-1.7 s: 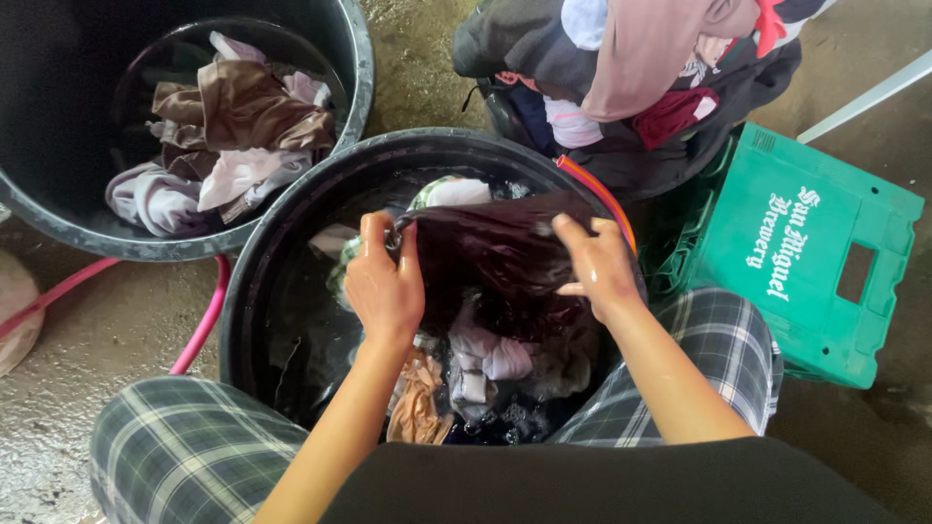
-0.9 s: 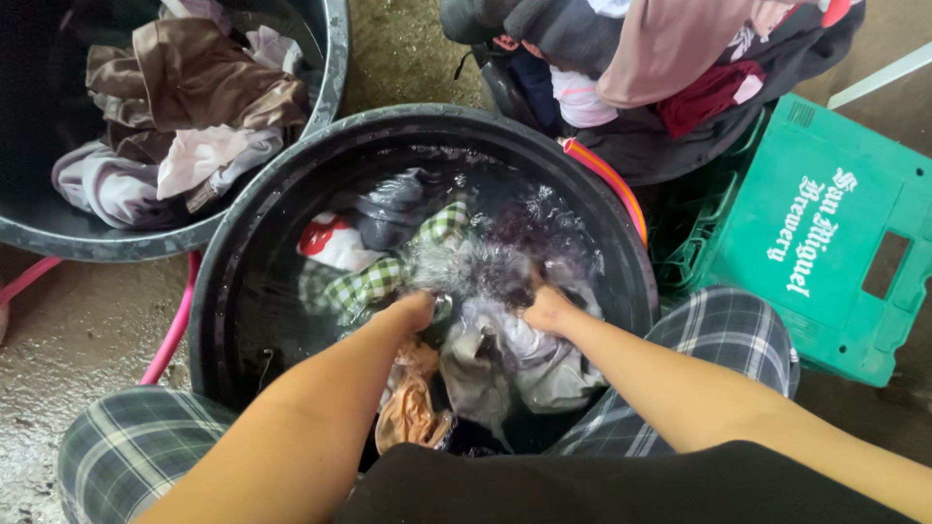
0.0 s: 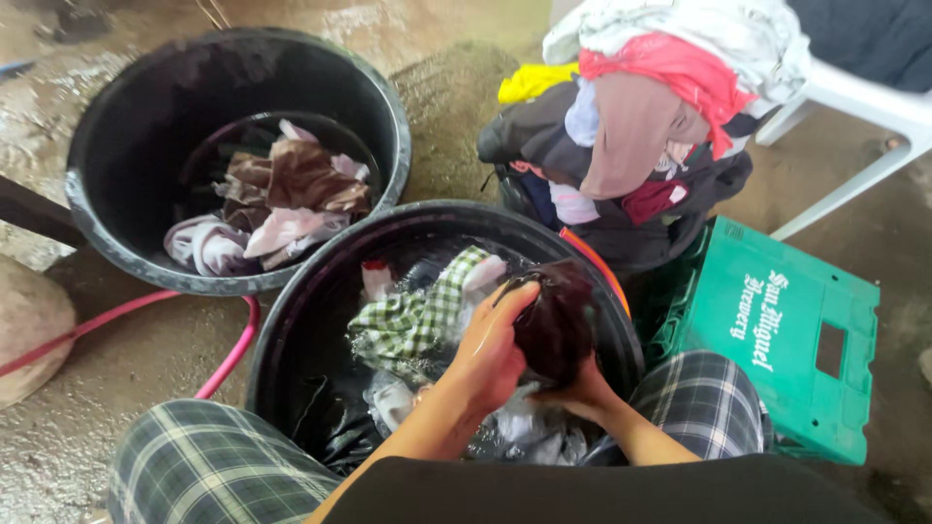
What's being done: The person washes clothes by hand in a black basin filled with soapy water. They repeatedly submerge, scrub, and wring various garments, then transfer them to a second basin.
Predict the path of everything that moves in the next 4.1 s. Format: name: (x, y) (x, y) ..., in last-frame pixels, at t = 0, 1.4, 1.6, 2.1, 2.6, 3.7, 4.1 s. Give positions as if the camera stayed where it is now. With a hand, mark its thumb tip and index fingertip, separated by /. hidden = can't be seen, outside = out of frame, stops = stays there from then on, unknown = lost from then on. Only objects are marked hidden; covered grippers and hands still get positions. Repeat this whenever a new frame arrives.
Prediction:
dark brown garment: (553, 323) (501, 303) (504, 290) (526, 295) (508, 293) (525, 299) (526, 297)
left hand: (531, 289)/(551, 278) (446, 295)/(482, 295) (434, 273)/(462, 267) (513, 268)/(511, 278) (452, 240)/(471, 243) (488, 284)/(529, 289) (487, 281)/(480, 275)
right hand: (538, 398)/(571, 320) (559, 293)/(527, 274) (576, 284)/(543, 265) (527, 295)/(495, 287) (556, 307)/(500, 313) (626, 305)/(588, 244) (608, 262)/(575, 264)

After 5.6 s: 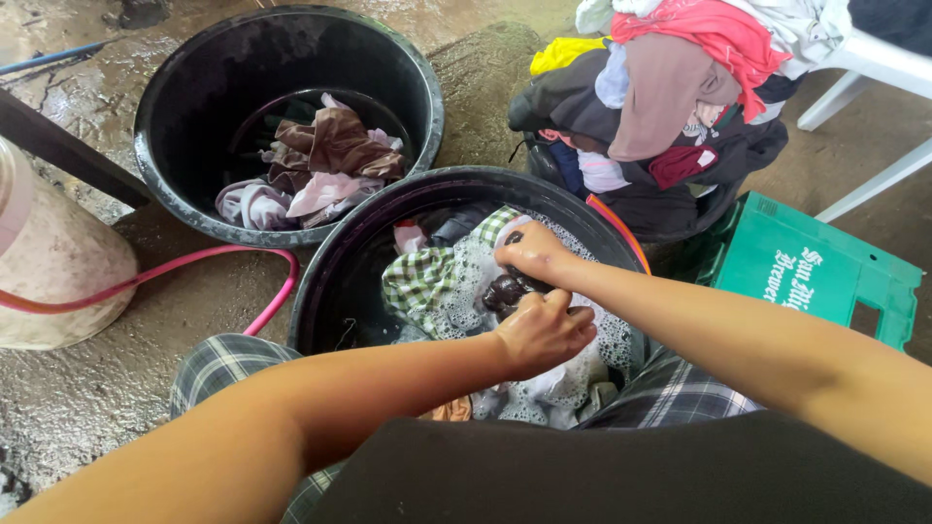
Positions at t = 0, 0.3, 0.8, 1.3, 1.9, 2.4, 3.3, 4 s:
dark brown garment: (510, 288) (506, 284) (526, 264) (462, 275) (311, 167) stops
white cartoon-print garment with green checks: (434, 274) (434, 274) (434, 274) (434, 274) (434, 274) (434, 274) (502, 237) (472, 235)
left hand: (571, 339)/(569, 331) (558, 333)/(560, 326) (507, 278)/(491, 251) (391, 252)/(415, 258) (374, 249)/(385, 245) (445, 335)/(416, 298) (560, 257)/(559, 257) (437, 258)/(424, 241)
right hand: (500, 257)/(501, 259) (496, 254)/(503, 257) (516, 208)/(503, 221) (495, 217)/(475, 248) (440, 230)/(434, 236) (528, 360)/(535, 353) (557, 331)/(558, 308) (518, 277)/(523, 251)

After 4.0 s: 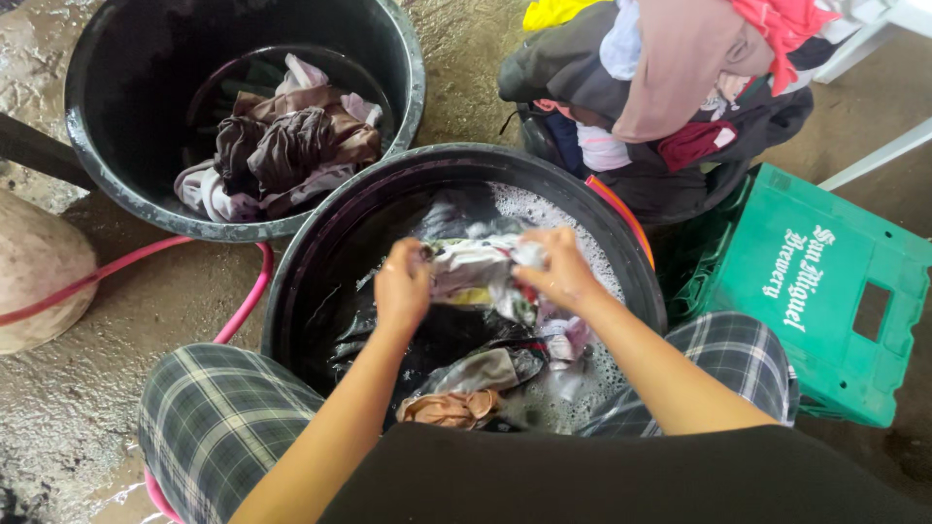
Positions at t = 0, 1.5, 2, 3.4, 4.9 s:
white cartoon-print garment with green checks: (475, 272) (515, 239) (494, 267) (582, 298) (634, 347)
left hand: (428, 260)/(412, 239) (484, 232)/(469, 221) (448, 317)/(463, 282) (464, 272)/(462, 251) (540, 285)/(584, 278)
right hand: (521, 276)/(526, 244) (552, 229)/(542, 232) (506, 328)/(499, 301) (611, 241)/(607, 221) (693, 229)/(608, 227)

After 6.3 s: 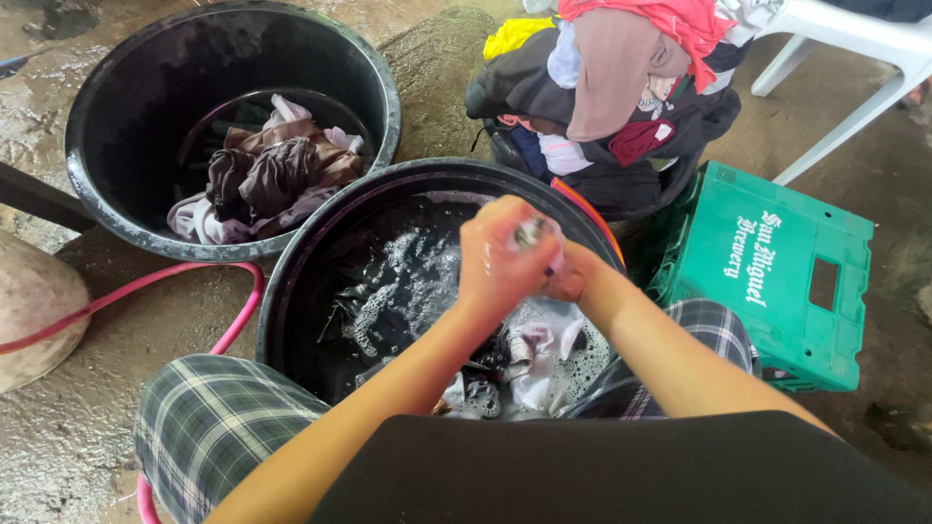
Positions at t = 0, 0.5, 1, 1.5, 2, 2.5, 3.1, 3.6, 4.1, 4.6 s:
white cartoon-print garment with green checks: (536, 245) (526, 275) (513, 306) (474, 322) (478, 288) (384, 166) (318, 100) stops
black garment: hidden hidden hidden hidden hidden hidden (455, 323) (468, 308) (484, 277) (480, 328)
left hand: (552, 229)/(536, 224) (584, 339)/(585, 322) (557, 336)/(549, 322) (507, 344)/(507, 325) (414, 257)/(422, 266) (309, 187)/(335, 186) (400, 307)/(366, 284) (424, 295)/(413, 291) (462, 273)/(456, 245) (454, 352)/(461, 339)
right hand: (521, 246)/(501, 235) (490, 260)/(499, 278) (467, 314)/(494, 319) (427, 308)/(442, 313) (496, 242)/(472, 283) (435, 139)/(413, 151) (487, 324)/(490, 292) (502, 260)/(502, 255) (510, 303)/(507, 270) (511, 339)/(515, 326)

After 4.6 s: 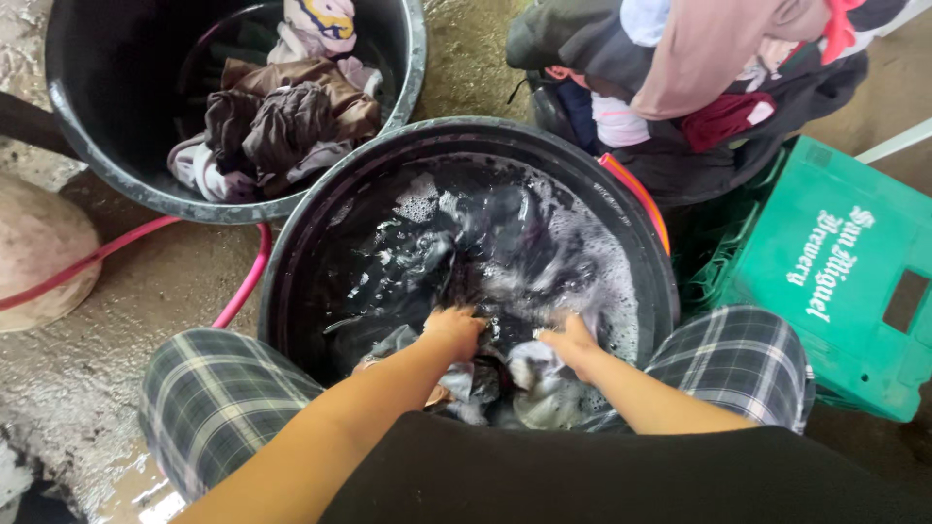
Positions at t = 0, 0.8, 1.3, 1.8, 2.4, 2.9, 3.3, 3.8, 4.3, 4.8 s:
black garment: (502, 313) (565, 297) (519, 265) (488, 265) (503, 275) (560, 251) (484, 242) (497, 301) (510, 270) (542, 282)
left hand: (473, 342)/(481, 326) (617, 285)/(582, 290) (505, 223)/(475, 228) (467, 283)/(479, 236) (487, 275)/(477, 263) (586, 247)/(566, 240) (479, 234)/(461, 199) (467, 298)/(469, 269) (489, 243)/(467, 234) (501, 199)/(551, 217)
right hand: (537, 336)/(543, 316) (591, 265)/(549, 275) (565, 208)/(547, 221) (513, 314)/(493, 277) (537, 262)/(527, 254) (571, 243)/(549, 248) (516, 246)/(523, 227) (530, 321)/(549, 288) (531, 269)/(550, 235) (582, 301)/(575, 268)

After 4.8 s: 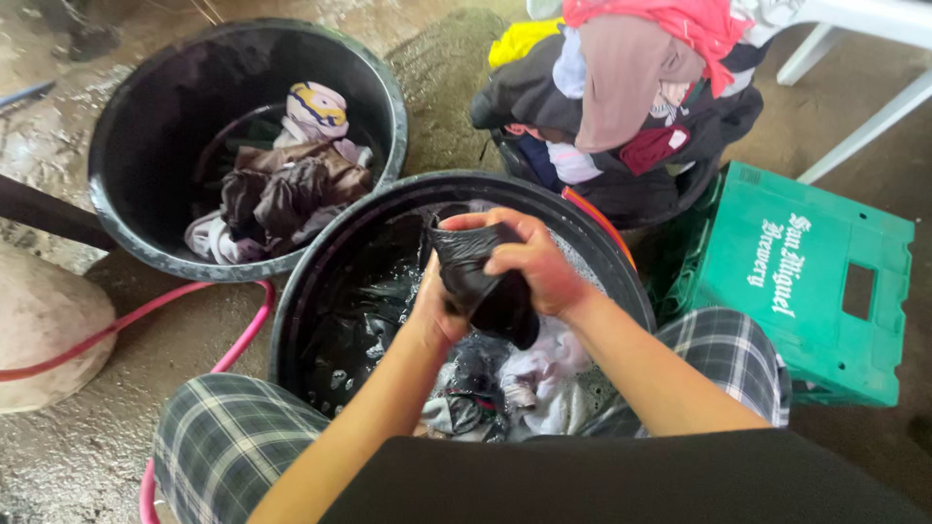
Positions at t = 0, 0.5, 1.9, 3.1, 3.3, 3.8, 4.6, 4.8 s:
black garment: (486, 279) (536, 258) (521, 274) (537, 286) (531, 278) (530, 256) (521, 277) (529, 273)
left hand: (451, 223)/(490, 233) (509, 206)/(541, 222) (529, 253)/(554, 279) (526, 260)/(581, 288) (551, 284)/(555, 292) (547, 301)/(495, 252) (533, 285)/(531, 293) (515, 257)/(533, 287)
right hand: (494, 265)/(487, 243) (566, 265)/(529, 252) (553, 237)/(501, 209) (546, 218)/(542, 221) (533, 218)/(529, 223) (518, 222)/(520, 229) (534, 210)/(505, 235) (600, 203)/(509, 216)

